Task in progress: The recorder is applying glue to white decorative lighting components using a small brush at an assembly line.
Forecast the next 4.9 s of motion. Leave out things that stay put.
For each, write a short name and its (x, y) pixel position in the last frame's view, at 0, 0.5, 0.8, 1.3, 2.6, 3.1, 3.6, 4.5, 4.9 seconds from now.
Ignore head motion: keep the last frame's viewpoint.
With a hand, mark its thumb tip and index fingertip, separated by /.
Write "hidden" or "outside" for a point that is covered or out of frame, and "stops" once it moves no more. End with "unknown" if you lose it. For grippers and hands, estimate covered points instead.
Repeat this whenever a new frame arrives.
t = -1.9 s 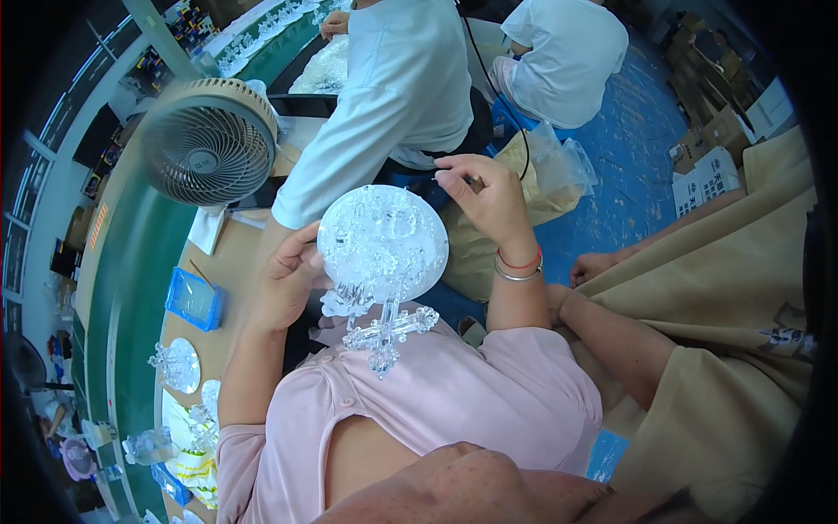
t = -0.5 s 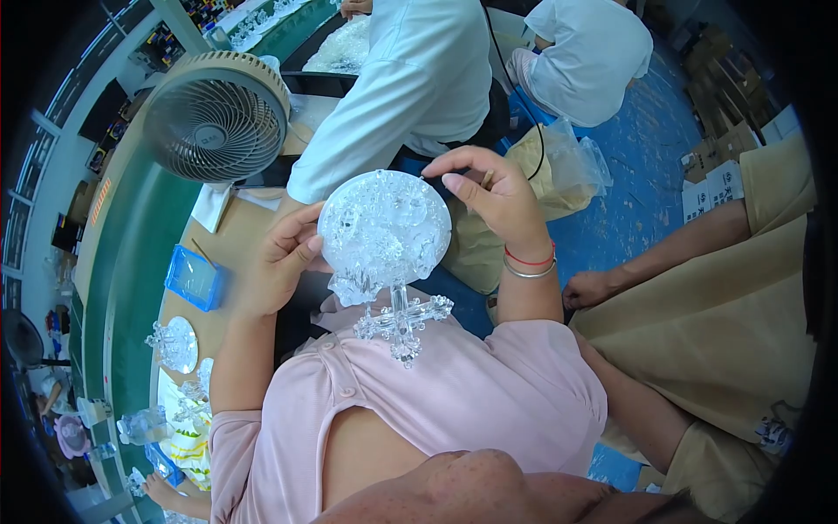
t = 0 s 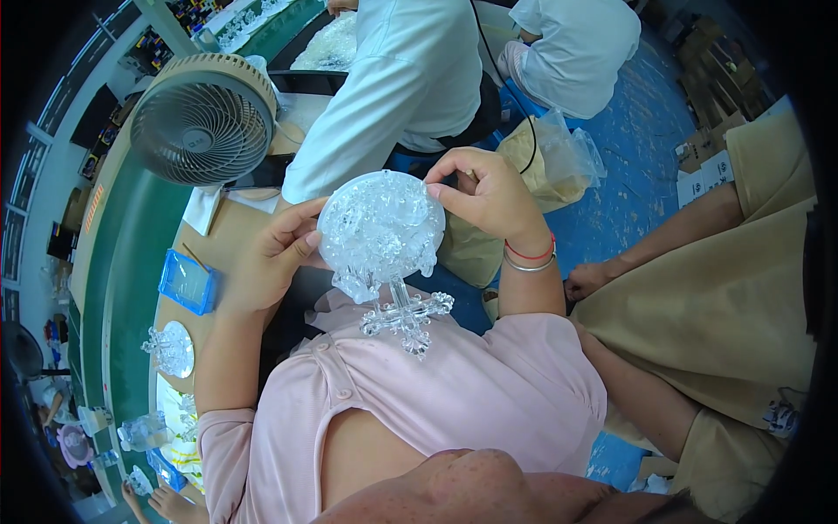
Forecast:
clear cross ornament on white round base: (382, 241) (392, 238) (401, 237) (408, 234) (384, 206) (382, 206) (379, 204) (371, 199) (370, 203)
left hand: (320, 235)/(331, 202) (336, 222)/(355, 193) (347, 216)/(367, 189) (354, 212)/(373, 188) (320, 195)/(333, 166) (318, 196)/(330, 167) (318, 194)/(330, 167) (312, 194)/(321, 167) (309, 197)/(320, 168)
right hand: (433, 191)/(433, 182) (428, 179)/(431, 173) (427, 163)/(426, 156) (423, 160)/(425, 158) (472, 161)/(464, 166) (446, 161)/(448, 148) (461, 140)/(467, 128) (431, 141)/(426, 142) (413, 155)/(413, 148)

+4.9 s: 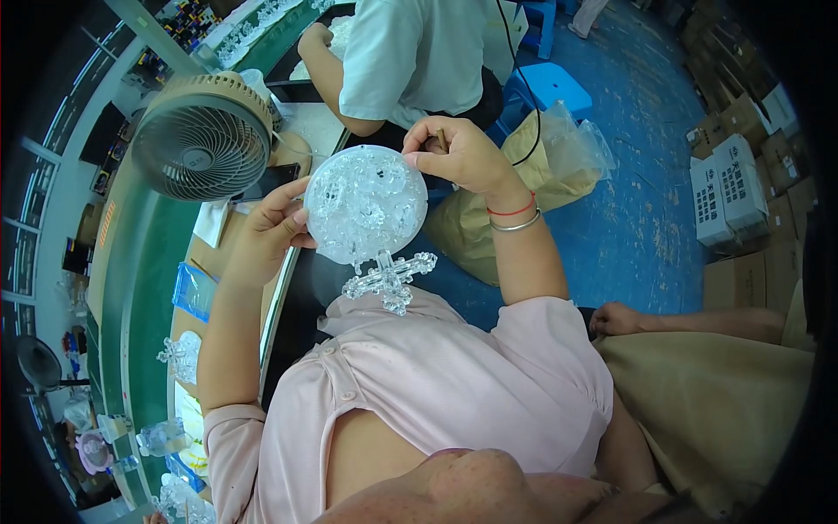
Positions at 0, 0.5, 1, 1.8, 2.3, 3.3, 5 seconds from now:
clear cross ornament on white round base: (367, 212) (381, 180) (403, 145) (445, 108) (444, 103) (500, 77) (506, 44)
small wooden glue brush: (441, 139) (485, 143) (525, 148) (436, 216) (428, 201) (592, 151) (683, 87)
left hand: (306, 210)/(316, 180) (322, 189)/(333, 162) (352, 159)/(366, 139) (417, 141)/(405, 121) (420, 148)/(401, 124) (456, 122)/(444, 93) (448, 120)/(442, 74)
right hand: (407, 162)/(407, 154) (481, 152)/(482, 141) (532, 141)/(529, 118) (446, 179)/(444, 163) (443, 157)/(439, 145) (648, 171)/(632, 136) (687, 148)/(714, 73)

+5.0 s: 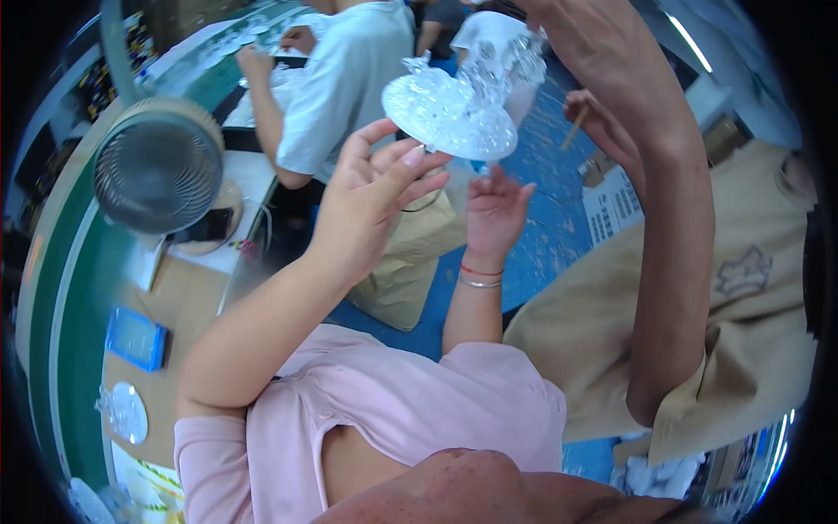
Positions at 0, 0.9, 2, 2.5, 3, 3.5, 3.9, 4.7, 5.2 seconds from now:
clear cross ornament on white round base: (454, 105) (520, 145) stops
clear cross ornament on white round base: hidden (70, 334) (70, 334) (70, 334) (70, 334) (46, 241) hidden (32, 295) (94, 264)
left hand: (428, 152)/(412, 123) (350, 205)/(373, 216) (137, 361)/(141, 317) (110, 431)/(93, 413) (90, 226)/(79, 231) (43, 245)/(40, 240) unknown
right hand: (578, 163)/(595, 115) (415, 216)/(399, 180) (216, 367)/(181, 344) (200, 324)/(183, 302) (211, 326)/(198, 317) (209, 321)/(202, 321) stops

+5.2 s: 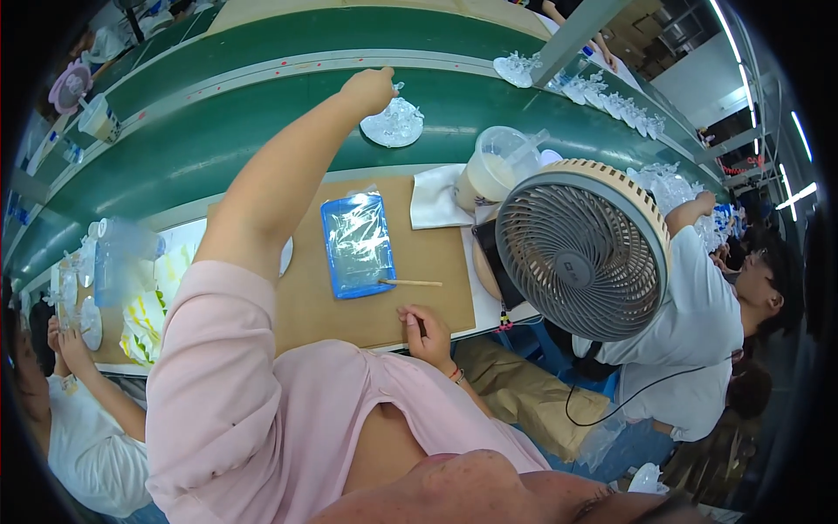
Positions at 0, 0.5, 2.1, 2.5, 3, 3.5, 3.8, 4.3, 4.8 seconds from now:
clear cross ornament on white round base: (393, 121) (401, 157) hidden hidden hidden hidden hidden hidden hidden
left hand: (389, 91)/(389, 73) (416, 422)/(453, 442) unknown
right hand: (411, 315)/(407, 309) (444, 352)/(454, 321) (436, 406)/(442, 404) (630, 428)/(636, 429) (461, 391)/(455, 394) (426, 370)/(424, 356) (396, 360)/(423, 333) (471, 348)/(462, 341) (392, 383)/(374, 369)

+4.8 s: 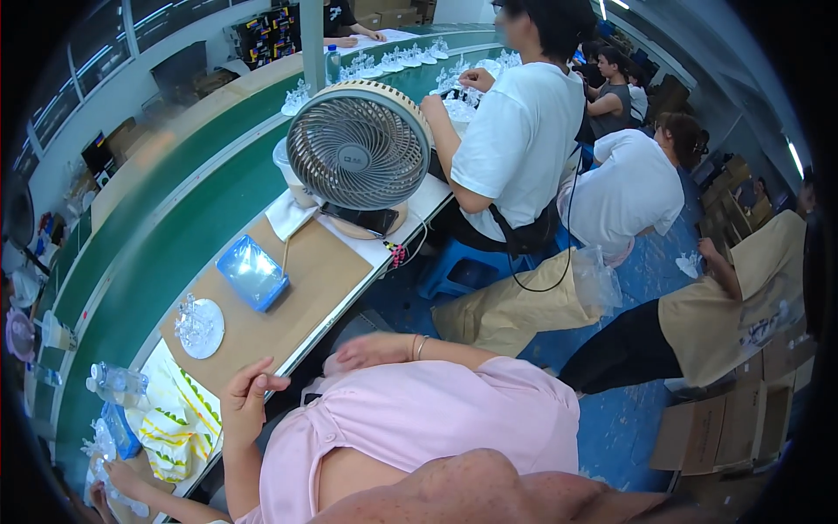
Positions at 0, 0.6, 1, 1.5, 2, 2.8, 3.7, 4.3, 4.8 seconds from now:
clear cross ornament on white round base: (198, 326) (198, 326) (198, 326) (198, 326) (198, 326) (198, 326) (218, 344) (216, 346) (226, 343)
left hand: (266, 380)/(266, 359) (399, 446)/(431, 413) (523, 456)/(547, 437) (474, 454)/(480, 450) (251, 383)/(256, 366) (199, 330)/(185, 321) (236, 367)/(215, 351) (206, 351)/(205, 337) (210, 353)/(197, 341)
right hand: (352, 356)/(336, 359) (352, 343)/(351, 324) (391, 331)/(372, 312) (453, 145)/(436, 140) (345, 326)/(329, 319) (272, 246)/(279, 247) (274, 236)/(282, 242) (273, 245)/(281, 250) (290, 227)/(293, 237)

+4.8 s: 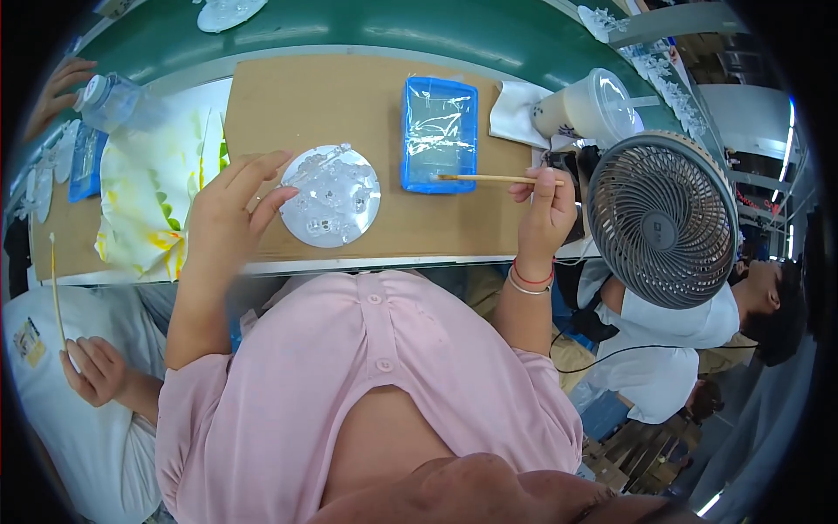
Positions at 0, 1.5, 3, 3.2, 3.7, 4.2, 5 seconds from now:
small wooden glue brush: (498, 178) (393, 234) (324, 229) (320, 228) (317, 220) (362, 194) (402, 187)
left hand: (294, 190)/(288, 158) (295, 196)/(295, 176) (294, 200)/(301, 174) (294, 200)/(301, 173) (295, 194)/(301, 170) (299, 182)/(303, 165) (295, 179)/(299, 163)
right hand: (545, 171)/(528, 172) (415, 252)/(418, 242) (349, 256)/(347, 250) (334, 259)/(331, 253) (338, 230)/(336, 232) (382, 188)/(386, 193) (417, 181)/(422, 182)

